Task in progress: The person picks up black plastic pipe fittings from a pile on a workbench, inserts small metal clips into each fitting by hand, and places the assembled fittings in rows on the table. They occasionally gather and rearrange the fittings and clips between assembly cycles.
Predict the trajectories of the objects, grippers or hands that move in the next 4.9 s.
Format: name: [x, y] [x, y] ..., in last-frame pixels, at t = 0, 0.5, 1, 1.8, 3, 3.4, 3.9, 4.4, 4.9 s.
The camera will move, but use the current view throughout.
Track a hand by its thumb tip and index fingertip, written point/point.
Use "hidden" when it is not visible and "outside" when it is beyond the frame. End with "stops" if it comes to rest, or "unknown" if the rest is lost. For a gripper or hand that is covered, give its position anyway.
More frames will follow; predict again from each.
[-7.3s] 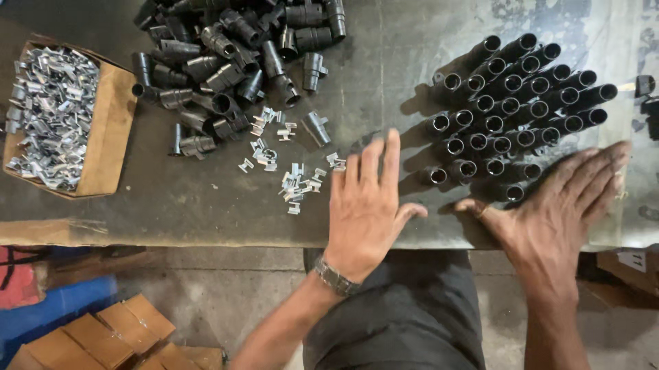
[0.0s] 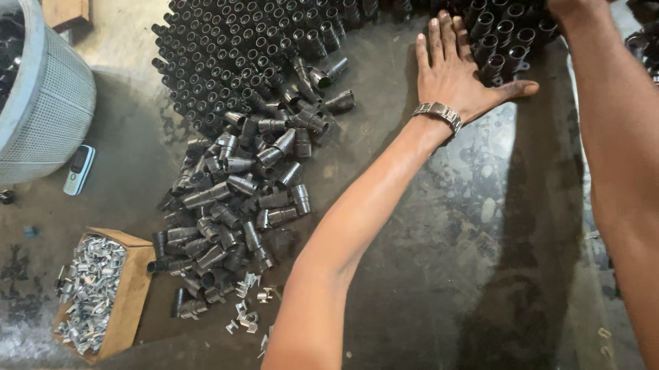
heap of loose black fittings: [242, 200] [242, 200] [242, 200] [228, 205] [244, 216] [252, 229] stops
black plastic pipe fitting: hidden hidden hidden hidden hidden hidden hidden [392, 321] [411, 340]
left hand: [540, 90]/[450, 10] [538, 94]/[450, 4] [453, 161]/[417, 121] outside outside outside/[238, 358] [311, 362]/[295, 333] [316, 369]/[309, 361] outside/[312, 363]

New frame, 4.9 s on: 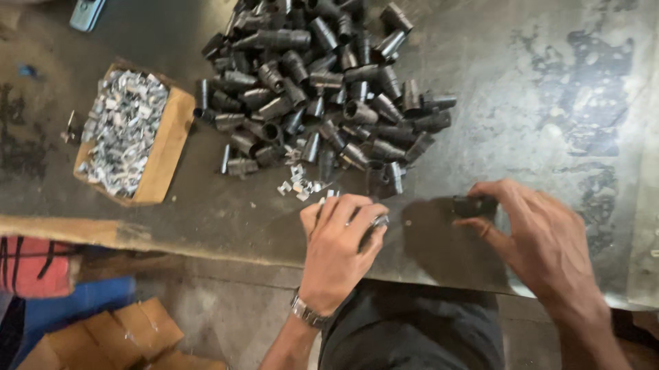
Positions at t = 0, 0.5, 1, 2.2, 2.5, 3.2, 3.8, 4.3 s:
black plastic pipe fitting: [474, 207] [446, 230] [446, 240] [497, 170] stops
black plastic pipe fitting: [393, 178] [393, 178] [393, 178] [393, 178] [393, 178] [413, 253] stops
small silver metal clip: [380, 220] [378, 228] [407, 238] hidden hidden hidden hidden hidden
small silver metal clip: hidden hidden hidden [382, 228] [378, 236] [395, 257] [400, 259] hidden
left hand: [383, 230]/[382, 211] [383, 231]/[381, 214] [412, 248]/[408, 227] [376, 235]/[373, 206] [377, 241]/[377, 229] [397, 266]/[388, 246] [405, 268]/[399, 250] [409, 271]/[404, 247]
right hand: [468, 222]/[478, 189] [450, 243]/[438, 211] [439, 250]/[451, 225] [491, 183]/[517, 154] [389, 204]/[410, 177] [409, 262]/[416, 237] [412, 267]/[415, 242] [413, 267]/[417, 245]

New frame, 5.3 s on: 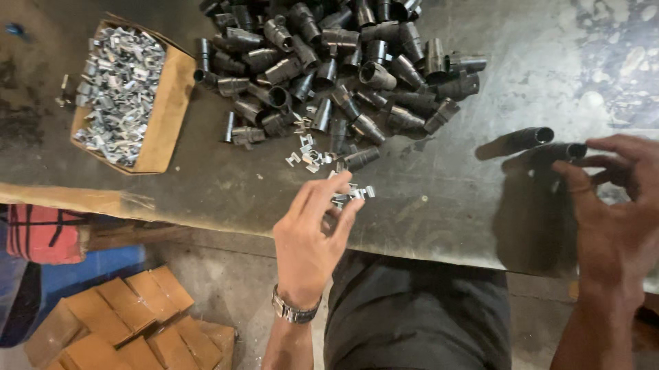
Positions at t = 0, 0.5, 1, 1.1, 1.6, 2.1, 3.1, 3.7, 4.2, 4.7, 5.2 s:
black plastic pipe fitting: [361, 158] [353, 155] [445, 208] [445, 208] [445, 224] [447, 226] [480, 220] [549, 175] stops
black plastic pipe fitting: [442, 115] [442, 115] [442, 115] [442, 115] [442, 115] [442, 115] [442, 115] [442, 115] [432, 192] [432, 241] [433, 240]
small silver metal clip: hidden [364, 194] [394, 210] [400, 213] [432, 231] [440, 227] hidden hidden hidden hidden hidden
small silver metal clip: hidden hidden hidden hidden [358, 194] [358, 194] [358, 194] [361, 199] [371, 214] [394, 228] [402, 237]
left hand: [358, 201]/[347, 175] [361, 210]/[356, 187] [387, 223]/[375, 215] [396, 223]/[383, 217] [435, 243]/[431, 222] [445, 244]/[438, 209] [448, 245]/[438, 188] [365, 208]/[361, 190] [376, 220]/[363, 212] [394, 234]/[397, 215] [415, 243]/[410, 227]
right hand: [556, 171]/[594, 149] [377, 177]/[367, 147] [439, 224]/[452, 196] [445, 228]/[456, 202] [445, 238]/[453, 210] [445, 241]/[454, 212] [468, 228]/[487, 207] [475, 204]/[503, 190] [433, 208]/[430, 185] [421, 255]/[434, 219] [426, 252]/[435, 221]

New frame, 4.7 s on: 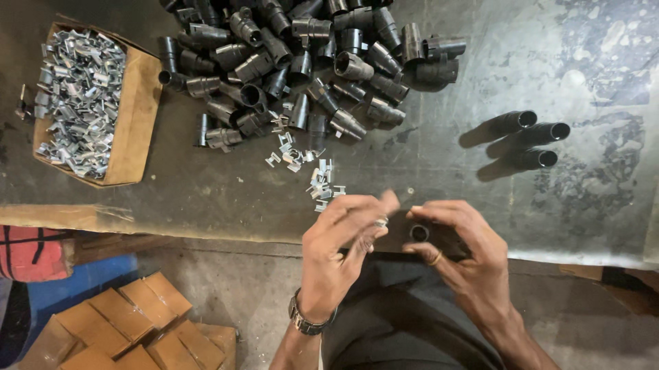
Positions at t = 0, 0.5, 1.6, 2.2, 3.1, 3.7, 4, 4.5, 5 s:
black plastic pipe fitting: [419, 233] [420, 232] [541, 212] [541, 177] stops
black plastic pipe fitting: [385, 112] [385, 112] [385, 112] [385, 112] [428, 222] [427, 229] [431, 231] [442, 230] [497, 165]
small silver metal clip: [339, 191] [339, 191] hidden [341, 194] [402, 227] [420, 232] [423, 232] hidden hidden
left hand: [381, 228]/[382, 210] [403, 236]/[396, 221] [367, 216]/[354, 189] [345, 201]/[343, 188] [403, 237]/[394, 213] [421, 243]/[421, 211] [424, 244]/[424, 224] [439, 243]/[440, 210] [492, 188]/[487, 146]
right hand: [409, 247]/[421, 211] [415, 244]/[422, 212] [504, 207]/[537, 196] [412, 185]/[437, 159] [424, 230]/[427, 206] [430, 237]/[442, 210] [436, 240]/[451, 213] [443, 239]/[463, 213] [470, 232]/[485, 223]

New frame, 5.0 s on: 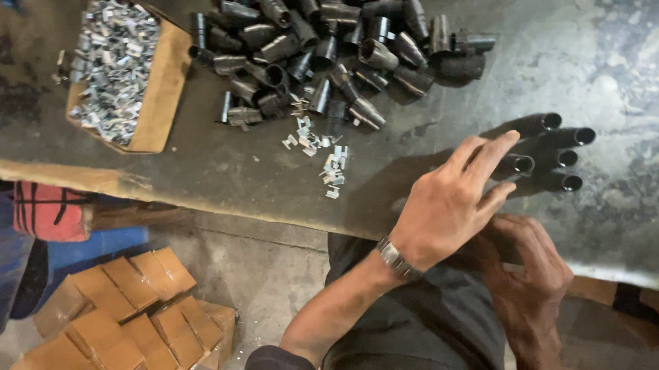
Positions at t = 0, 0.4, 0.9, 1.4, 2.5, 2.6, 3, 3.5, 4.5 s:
black plastic pipe fitting: [368, 113] [368, 113] [422, 171] [449, 217] [433, 231] [433, 232] [444, 226] [524, 192] [522, 192]
black plastic pipe fitting: [336, 115] [336, 115] [336, 115] [336, 115] [336, 115] [336, 115] [336, 115] [336, 115] [405, 197]
small silver metal clip: hidden hidden [347, 171] [368, 176] [425, 231] [427, 232] hidden hidden hidden
small silver metal clip: hidden hidden hidden hidden [404, 179] [404, 179] [404, 179] [406, 184] [349, 198]
left hand: [504, 188]/[503, 144] [345, 165]/[332, 145] [357, 175]/[351, 159] [362, 180]/[353, 173] [430, 240]/[422, 217] [433, 241]/[423, 219] [441, 247]/[435, 201] [415, 193]/[405, 174] [353, 210]/[342, 188]
right hand: [477, 233]/[493, 225] [374, 165]/[380, 131] [411, 178]/[425, 154] [451, 225]/[433, 207] [428, 241]/[439, 208] [432, 243]/[440, 210] [447, 236]/[458, 212] [511, 203]/[563, 201] [400, 209]/[414, 183]

